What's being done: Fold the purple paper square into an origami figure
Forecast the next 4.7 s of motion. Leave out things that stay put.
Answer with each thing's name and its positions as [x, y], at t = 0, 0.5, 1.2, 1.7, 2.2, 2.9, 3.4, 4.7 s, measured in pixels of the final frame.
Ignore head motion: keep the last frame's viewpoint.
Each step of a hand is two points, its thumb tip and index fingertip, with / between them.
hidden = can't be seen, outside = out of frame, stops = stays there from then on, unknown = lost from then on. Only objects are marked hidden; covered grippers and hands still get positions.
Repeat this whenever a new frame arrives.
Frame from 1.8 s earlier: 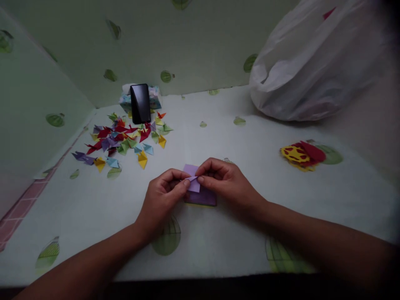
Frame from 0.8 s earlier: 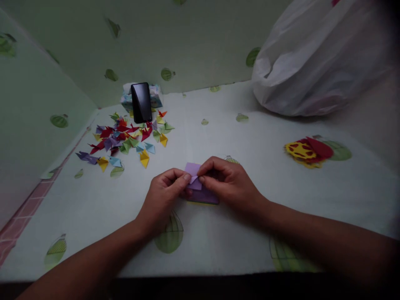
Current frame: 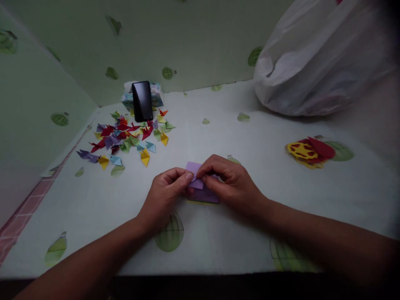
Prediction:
left hand: [194, 173]/[194, 181] [193, 174]/[194, 180] [197, 177]/[196, 179] [196, 177]/[195, 182] [201, 182]/[195, 179] [197, 178]/[195, 182] [198, 177]/[196, 182] [194, 174]/[194, 178]
right hand: [207, 177]/[199, 181] [202, 176]/[200, 175] [201, 176]/[203, 181] [200, 173]/[201, 180] [201, 173]/[204, 180] [200, 174]/[204, 181] [200, 176]/[203, 184] [202, 172]/[205, 180]

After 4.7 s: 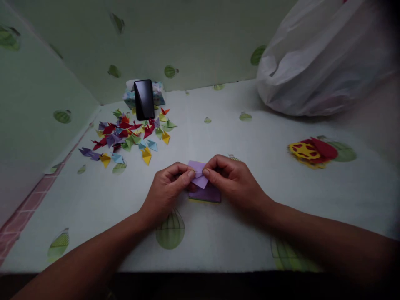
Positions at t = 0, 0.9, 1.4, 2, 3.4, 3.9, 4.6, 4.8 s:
left hand: [196, 173]/[196, 177] [199, 182]/[200, 171] [197, 180]/[197, 169] [199, 179]/[199, 180] [198, 181]/[193, 184] stops

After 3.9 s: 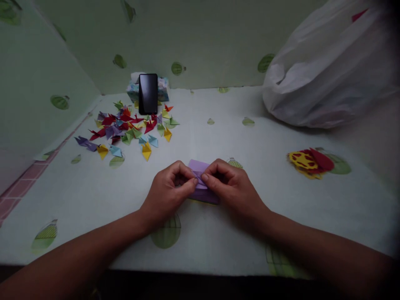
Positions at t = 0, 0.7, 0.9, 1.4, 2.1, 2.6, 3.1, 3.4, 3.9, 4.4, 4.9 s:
small folded purple origami paper: [199, 180] [199, 182] [200, 182] [198, 182] [197, 186] [200, 187] [200, 189] [200, 189] [201, 190] [194, 178] [194, 178]
left hand: [198, 181]/[193, 183] [199, 181]/[192, 183] [200, 181]/[191, 183] [201, 180]/[193, 170] [203, 183]/[199, 171] [203, 186]/[200, 172] [204, 187]/[201, 171] [202, 188]/[201, 172] [205, 189]/[202, 172] [194, 173]/[186, 161] [194, 175]/[186, 168]
right hand: [202, 176]/[208, 183] [202, 177]/[207, 185] [202, 177]/[208, 185] [201, 178]/[208, 186] [203, 182]/[199, 181] [206, 182]/[203, 184] [206, 182]/[205, 186] [206, 183]/[204, 186] [205, 184]/[203, 186] [197, 175]/[206, 189] [193, 183]/[205, 194]

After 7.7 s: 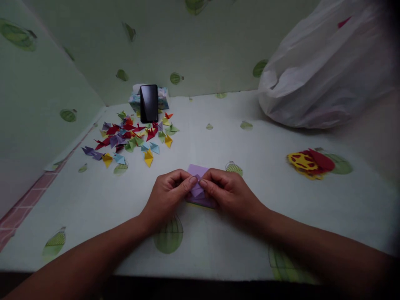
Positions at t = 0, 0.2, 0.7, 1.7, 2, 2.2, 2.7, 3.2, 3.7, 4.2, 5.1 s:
small folded purple origami paper: [197, 187] [199, 185] [198, 178] [198, 188] [198, 189] [198, 189] [198, 190] [199, 189] [201, 189] [202, 191] [199, 177]
left hand: [198, 177]/[195, 189] [197, 177]/[195, 188] [195, 176]/[193, 183] [198, 178]/[197, 186] [200, 180]/[198, 185] [200, 180]/[198, 186] [200, 179]/[197, 187] [201, 180]/[198, 190] [202, 182]/[199, 189] [202, 184]/[198, 191] [195, 175]/[193, 178]
right hand: [200, 181]/[209, 195] [202, 176]/[209, 190] [201, 179]/[206, 184] [200, 188]/[207, 192] [200, 189]/[208, 193] [200, 188]/[207, 193] [200, 188]/[206, 194] [200, 185]/[208, 192] [203, 183]/[209, 189] [200, 182]/[206, 192] [203, 178]/[209, 185]

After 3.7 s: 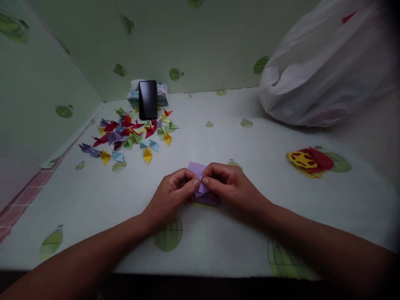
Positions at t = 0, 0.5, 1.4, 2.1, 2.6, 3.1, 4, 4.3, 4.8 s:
small folded purple origami paper: [201, 187] [202, 189] [199, 175] [201, 182] [200, 184] [197, 180] [197, 184] [198, 182] [201, 182]
left hand: [202, 179]/[199, 187] [202, 182]/[198, 189] [195, 172]/[193, 176] [203, 181]/[195, 184] [201, 181]/[197, 186] [197, 177]/[192, 182] [195, 173]/[194, 188] [195, 173]/[195, 185] [209, 197]/[210, 177]

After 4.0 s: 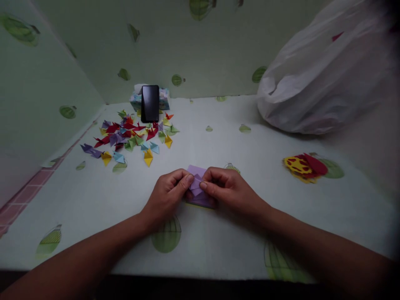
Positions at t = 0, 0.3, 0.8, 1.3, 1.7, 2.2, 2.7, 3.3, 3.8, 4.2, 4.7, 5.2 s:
left hand: [194, 175]/[193, 190] [194, 175]/[195, 187] [208, 198]/[209, 179] [198, 181]/[193, 180] [200, 182]/[195, 181] [197, 181]/[195, 179] [199, 183]/[193, 180] [194, 184]/[193, 184] [194, 184]/[193, 183] [195, 183]/[195, 185] [195, 183]/[191, 180] [193, 184]/[197, 181]
right hand: [199, 184]/[208, 191] [199, 182]/[209, 189] [205, 179]/[208, 185] [197, 184]/[202, 182] [200, 181]/[205, 182] [202, 182]/[204, 181] [201, 184]/[200, 182] [203, 185]/[204, 184] [205, 184]/[205, 184] [205, 185]/[204, 185] [207, 180]/[206, 177] [203, 184]/[208, 186]

